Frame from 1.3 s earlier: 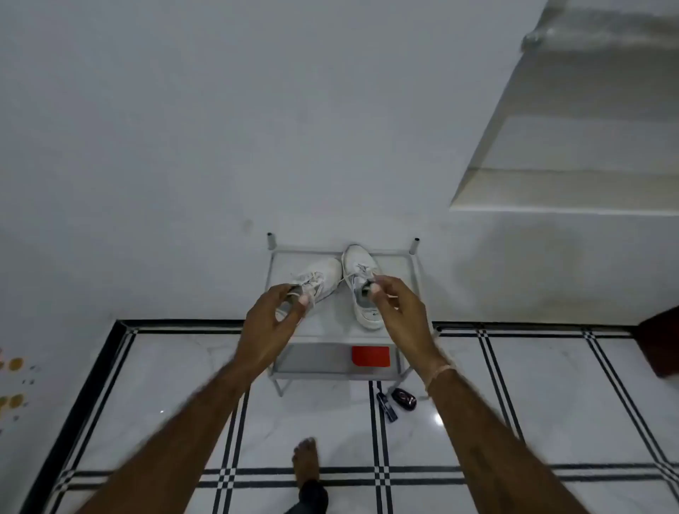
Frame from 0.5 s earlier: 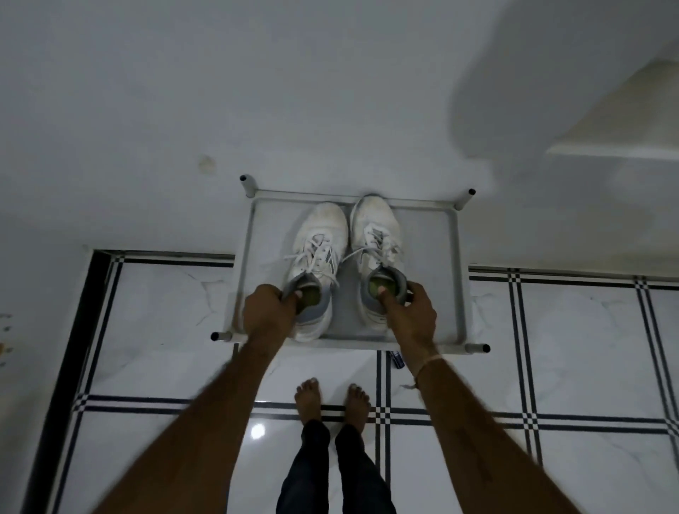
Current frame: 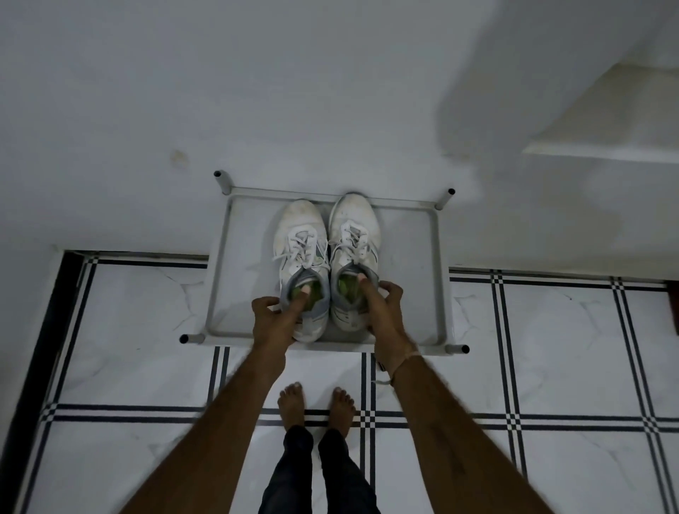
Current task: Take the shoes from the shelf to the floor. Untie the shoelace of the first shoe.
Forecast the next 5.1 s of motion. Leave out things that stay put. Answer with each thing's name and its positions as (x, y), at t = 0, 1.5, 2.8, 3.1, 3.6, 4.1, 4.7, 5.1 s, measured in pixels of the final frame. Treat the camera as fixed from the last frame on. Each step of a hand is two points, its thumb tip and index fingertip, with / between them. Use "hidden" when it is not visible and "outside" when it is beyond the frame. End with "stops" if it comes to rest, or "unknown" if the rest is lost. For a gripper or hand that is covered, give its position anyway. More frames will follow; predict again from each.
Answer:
white sneaker with green insole: (302, 265) (268, 437) (274, 420) (293, 412) (278, 432) (279, 437) stops
white sneaker with green insole: (353, 260) (299, 438) (318, 433) (309, 440) stops
white shoelace: (302, 249) (268, 424) (274, 412) (293, 404) (277, 427) (280, 431) (279, 433) (279, 439)
left hand: (307, 293)/(283, 299) (272, 459)/(267, 449) (326, 442)/(320, 430) (291, 416)/(274, 407) (275, 432)/(271, 426) (274, 421)/(274, 425) (280, 438)/(275, 431) (277, 438)/(276, 429)
right hand: (358, 276)/(374, 281) (305, 448)/(309, 441) (330, 421)/(336, 423) (303, 428)/(310, 413) (281, 431)/(284, 423) (291, 426)/(292, 428) (291, 436)/(291, 428) (280, 423)/(284, 422)

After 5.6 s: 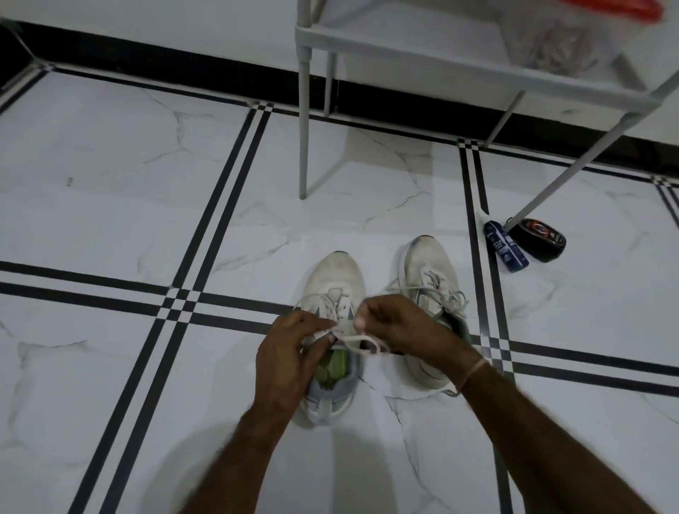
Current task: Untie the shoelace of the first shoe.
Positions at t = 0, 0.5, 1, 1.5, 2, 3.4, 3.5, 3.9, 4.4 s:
white shoelace: (342, 326) (350, 324) (349, 320) (346, 312) (343, 310) (340, 315) (342, 307) (335, 307) (343, 306)
left hand: (333, 333)/(332, 324) (346, 336)/(345, 320) (342, 336)/(337, 316) (345, 331)/(340, 323) (288, 279)/(300, 308) (317, 334)/(330, 312) (334, 328)/(335, 310) (303, 296)/(311, 305) (330, 301)/(334, 317)
right hand: (353, 319)/(362, 332) (362, 308)/(367, 319) (370, 258)/(369, 272) (353, 319)/(358, 326) (378, 302)/(369, 314) (359, 339)/(361, 346) (354, 335)/(358, 343) (357, 333)/(365, 343) (360, 333)/(364, 342)

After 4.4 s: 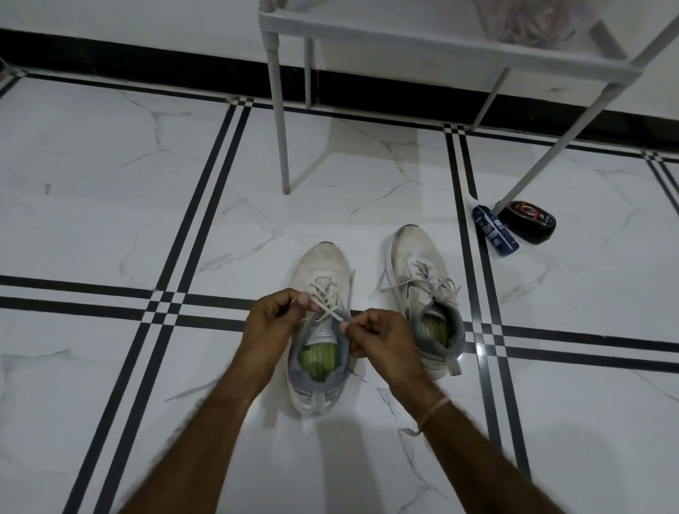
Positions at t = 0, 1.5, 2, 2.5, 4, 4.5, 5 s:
white shoelace: (324, 300) (326, 305) (332, 307) (322, 308) (324, 313) (335, 308) (316, 312)
left hand: (311, 296)/(315, 312) (308, 296)/(307, 301) (315, 309)/(287, 293) (315, 320)/(315, 322) (310, 319)/(309, 327) (307, 321)/(309, 327) (297, 322)/(297, 328)
right hand: (344, 325)/(348, 334) (345, 330)/(351, 339) (351, 332)/(356, 318) (323, 320)/(328, 313) (330, 302)/(330, 314) (353, 294)/(344, 306) (308, 327)/(321, 323)

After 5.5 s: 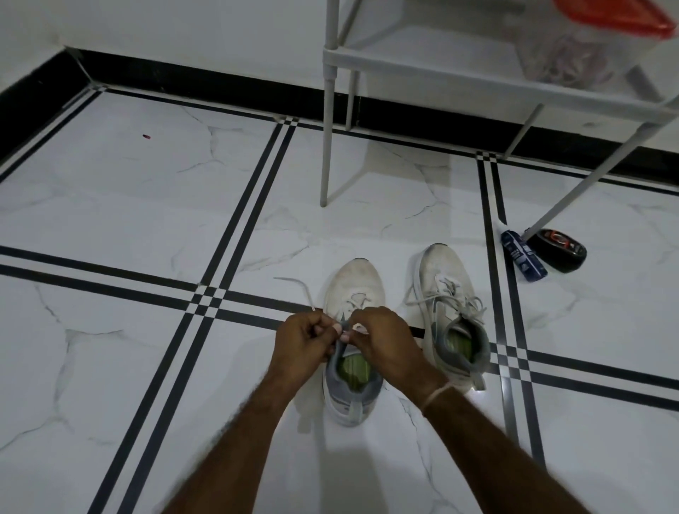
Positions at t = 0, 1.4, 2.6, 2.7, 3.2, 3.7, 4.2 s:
white sneaker with green insole: (353, 339) (349, 347) (350, 346) (355, 352) (354, 349) (353, 348) (360, 359)
white shoelace: (352, 311) (354, 317) (344, 318) (354, 322) (340, 322) (349, 322) (350, 332)
left hand: (333, 330)/(335, 335) (351, 319)/(348, 322) (309, 295)/(305, 302) (325, 297)/(324, 308) (300, 297)/(309, 302) (343, 331)/(339, 328) (341, 341)/(343, 342)
right hand: (342, 335)/(350, 335) (368, 342)/(373, 348) (374, 343)/(381, 356) (377, 347)/(384, 359) (379, 345)/(387, 358) (348, 342)/(348, 330) (348, 342)/(359, 334)

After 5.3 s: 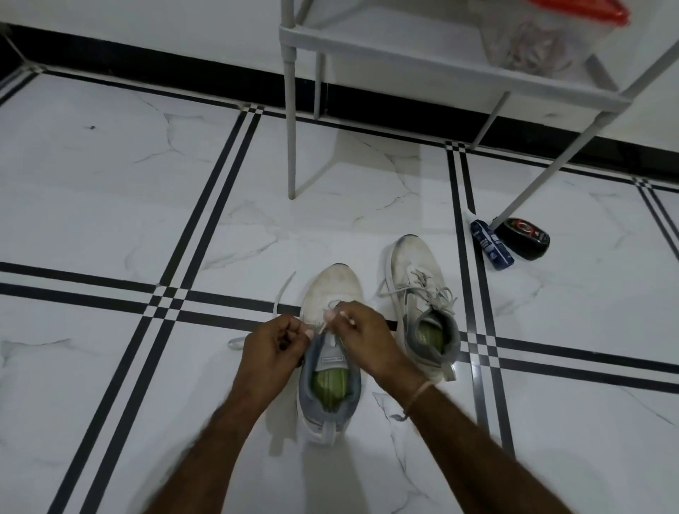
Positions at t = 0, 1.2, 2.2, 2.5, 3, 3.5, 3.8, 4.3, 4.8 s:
white sneaker with green insole: (331, 353) (328, 355) (331, 359) (333, 358) (331, 355) (335, 359) (332, 360) (337, 366) (347, 361)
white shoelace: (329, 318) (333, 323) (338, 326) (332, 322) (329, 320) (323, 321) (328, 328) (331, 329) (360, 317)
left hand: (310, 334)/(308, 340) (333, 331)/(329, 324) (344, 328)/(329, 341) (282, 286)/(285, 293) (310, 293)/(307, 304) (303, 319)/(281, 309) (325, 342)/(321, 341) (319, 345)/(319, 345) (325, 344)/(322, 346)
right hand: (331, 314)/(331, 334) (338, 336)/(350, 347) (353, 338)/(357, 350) (357, 338)/(366, 352) (355, 333)/(364, 348) (360, 338)/(361, 333) (328, 341)/(331, 334) (341, 320)/(341, 336) (407, 284)/(396, 296)

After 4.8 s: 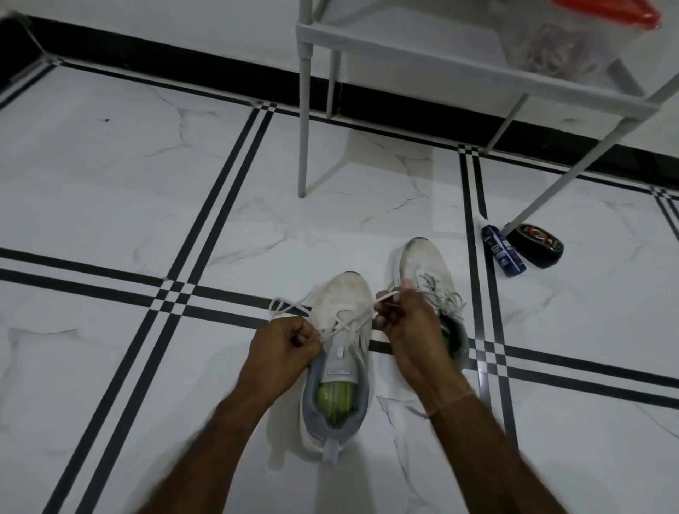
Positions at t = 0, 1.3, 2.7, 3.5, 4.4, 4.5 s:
white sneaker with green insole: (338, 364) (332, 367) (327, 369) (325, 373) (324, 372) (328, 377)
white shoelace: (352, 319) (339, 327) (335, 328) (323, 331) (300, 327) (317, 329)
left hand: (316, 347)/(313, 349) (327, 331)/(334, 320) (337, 331)/(324, 335) (337, 342)/(325, 337) (270, 303)/(280, 306) (307, 313)/(308, 325)
right hand: (400, 286)/(389, 298) (345, 328)/(370, 317) (348, 343)/(355, 351) (343, 345)/(351, 354) (349, 347)/(357, 356) (350, 351)/(358, 360)

